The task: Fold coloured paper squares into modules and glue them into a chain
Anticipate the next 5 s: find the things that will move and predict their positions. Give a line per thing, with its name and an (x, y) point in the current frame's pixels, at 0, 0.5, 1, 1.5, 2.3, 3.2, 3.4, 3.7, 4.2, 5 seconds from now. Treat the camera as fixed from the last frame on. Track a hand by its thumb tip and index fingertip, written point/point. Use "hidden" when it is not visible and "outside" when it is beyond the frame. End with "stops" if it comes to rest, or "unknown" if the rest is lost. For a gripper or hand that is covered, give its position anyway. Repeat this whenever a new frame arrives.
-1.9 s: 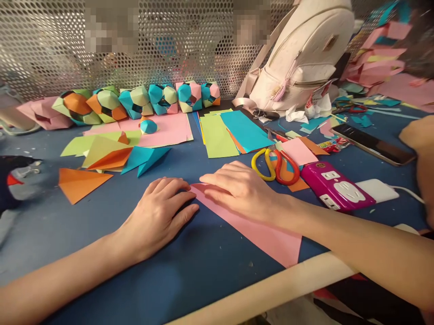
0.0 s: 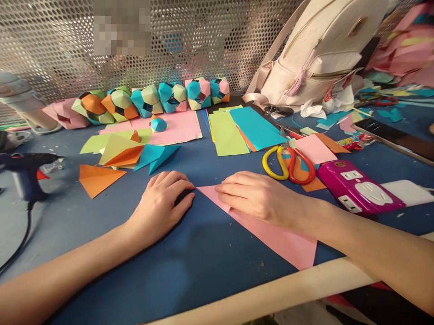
pink paper sheet: (273, 233) (273, 233) (274, 234) (274, 236) (275, 237) (278, 243) (277, 245) (276, 248) (278, 248) (290, 250)
left hand: (192, 192)/(195, 191) (194, 193)/(201, 188) (196, 188)/(200, 187) (198, 186)/(200, 188) (199, 186)/(200, 188) (198, 199)/(213, 199) (196, 199)/(212, 197) (198, 200)/(212, 195) (213, 227)/(222, 204) (227, 250)/(223, 208)
right hand: (226, 199)/(221, 204) (227, 198)/(224, 203) (228, 198)/(227, 201) (229, 198)/(231, 203) (232, 200)/(234, 206) (238, 206)/(234, 209) (236, 208)/(230, 205) (236, 208)/(232, 207) (247, 214)/(233, 206) (213, 234)/(201, 187)

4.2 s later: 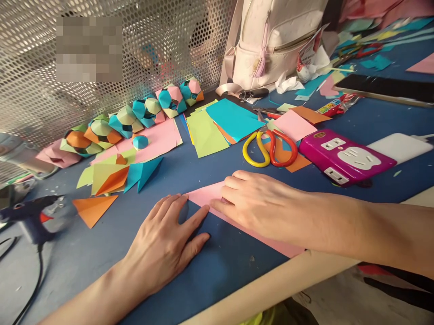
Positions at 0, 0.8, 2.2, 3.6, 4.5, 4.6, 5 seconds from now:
pink paper sheet: (268, 240) (277, 241) (244, 190) (230, 199) (190, 184) (185, 176) (155, 151)
yellow and red scissors: (269, 144) (269, 144) (269, 144) (267, 142) (388, 318) (387, 319) (315, 252)
left hand: (201, 233)/(207, 208) (217, 254)/(210, 211) (192, 229)/(196, 191) (188, 221)/(178, 212) (177, 204)/(192, 198) (175, 191)/(191, 188) (144, 170)/(149, 162)
right hand: (234, 212)/(219, 207) (194, 242)/(182, 197) (223, 253)/(204, 201) (257, 145)/(266, 150) unknown

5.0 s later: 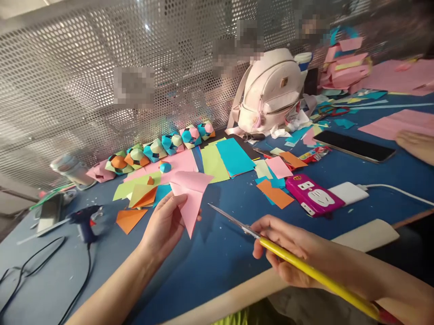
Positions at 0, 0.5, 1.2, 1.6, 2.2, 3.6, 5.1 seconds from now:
pink paper sheet: (193, 185) (212, 186) (226, 183) (227, 187) (228, 189) (230, 189) (230, 196)
yellow and red scissors: (281, 252) (267, 236) (282, 237) (284, 239) (285, 243) (279, 246) (269, 245)
left hand: (187, 196)/(188, 192) (207, 199)/(209, 196) (221, 196)/(223, 194) (223, 199)/(225, 196) (225, 201)/(226, 199) (227, 202)/(228, 203) (236, 212)/(237, 217)
right hand: (266, 272)/(252, 238) (249, 244)/(242, 225) (264, 254)/(253, 226) (265, 252)/(255, 229) (266, 259)/(256, 231) (262, 243)/(253, 233) (256, 252)/(247, 231)

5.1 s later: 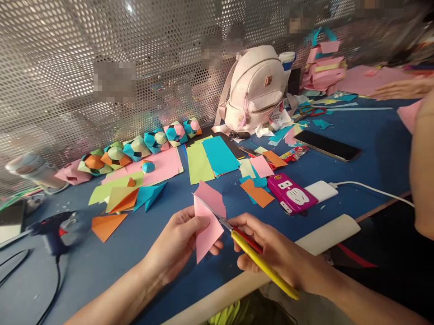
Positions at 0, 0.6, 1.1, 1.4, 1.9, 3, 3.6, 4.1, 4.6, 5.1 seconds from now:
pink paper sheet: (211, 200) (220, 191) (220, 191) (220, 191) (214, 209) (221, 218) (208, 214) (208, 209) (209, 210) (204, 215)
folded pink paper triangle: hidden (205, 226) (189, 212) (164, 198) (155, 209) stops
yellow and red scissors: (249, 246) (256, 243) (246, 213) (248, 210) (245, 186) (240, 189) stops
left hand: (216, 217)/(217, 222) (212, 214)/(215, 215) (193, 194)/(196, 203) (173, 190)/(171, 191) (201, 220)/(199, 209) (199, 217)/(204, 214) (193, 212)/(190, 199) (190, 211)/(189, 195) (190, 202)/(188, 198) (192, 202)/(193, 203)
right hand: (235, 258)/(228, 235) (241, 253)/(233, 227) (235, 216)/(237, 195) (242, 211)/(240, 195) (244, 186)/(238, 178) (212, 209)/(197, 207) (232, 197)/(227, 199) (222, 194)/(215, 184) (218, 186)/(214, 177) (216, 193)/(209, 177)

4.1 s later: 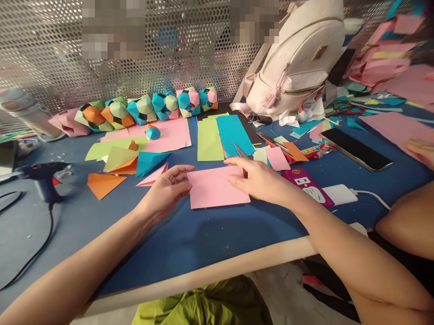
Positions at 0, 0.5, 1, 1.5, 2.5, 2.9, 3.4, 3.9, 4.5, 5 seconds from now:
pink paper sheet: (218, 187) (220, 188) (214, 192) (210, 187) (221, 207) (229, 206) (226, 210) (221, 218) (214, 220) (214, 220)
left hand: (195, 185)/(195, 169) (197, 176)/(194, 172) (200, 176)/(199, 178) (201, 178)/(196, 182) (201, 178)/(200, 186) (205, 187)/(204, 192) (197, 188)/(200, 190) stops
right hand: (232, 175)/(225, 164) (232, 165)/(227, 154) (227, 173)/(221, 154) (224, 166)/(225, 159) (218, 172)/(228, 182) (223, 178)/(220, 170) (224, 183)/(214, 181) (218, 198)/(206, 199) (217, 208)/(209, 209) (217, 208)/(210, 212)

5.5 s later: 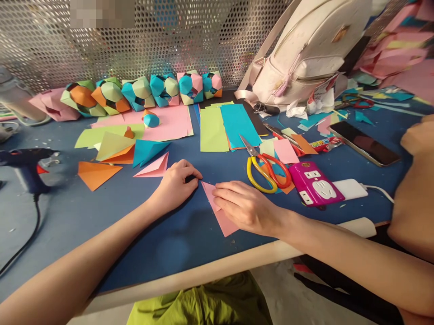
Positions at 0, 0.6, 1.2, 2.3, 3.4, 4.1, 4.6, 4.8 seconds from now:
pink paper sheet: (222, 214) (223, 214) (223, 214) (226, 196) (220, 192) (230, 208) (225, 207) (226, 207)
left hand: (197, 178)/(203, 181) (202, 180)/(205, 183) (203, 180)/(205, 182) (236, 228)/(239, 205) (227, 238)/(223, 216) (223, 245)/(219, 210) (220, 224)/(219, 204) (221, 228)/(222, 198)
right hand: (223, 204)/(216, 207) (222, 204)/(216, 207) (221, 204)/(217, 205) (212, 246)/(222, 222) (217, 224)/(221, 206) (248, 249)/(242, 198) (223, 255)/(222, 205) (223, 255)/(222, 204)

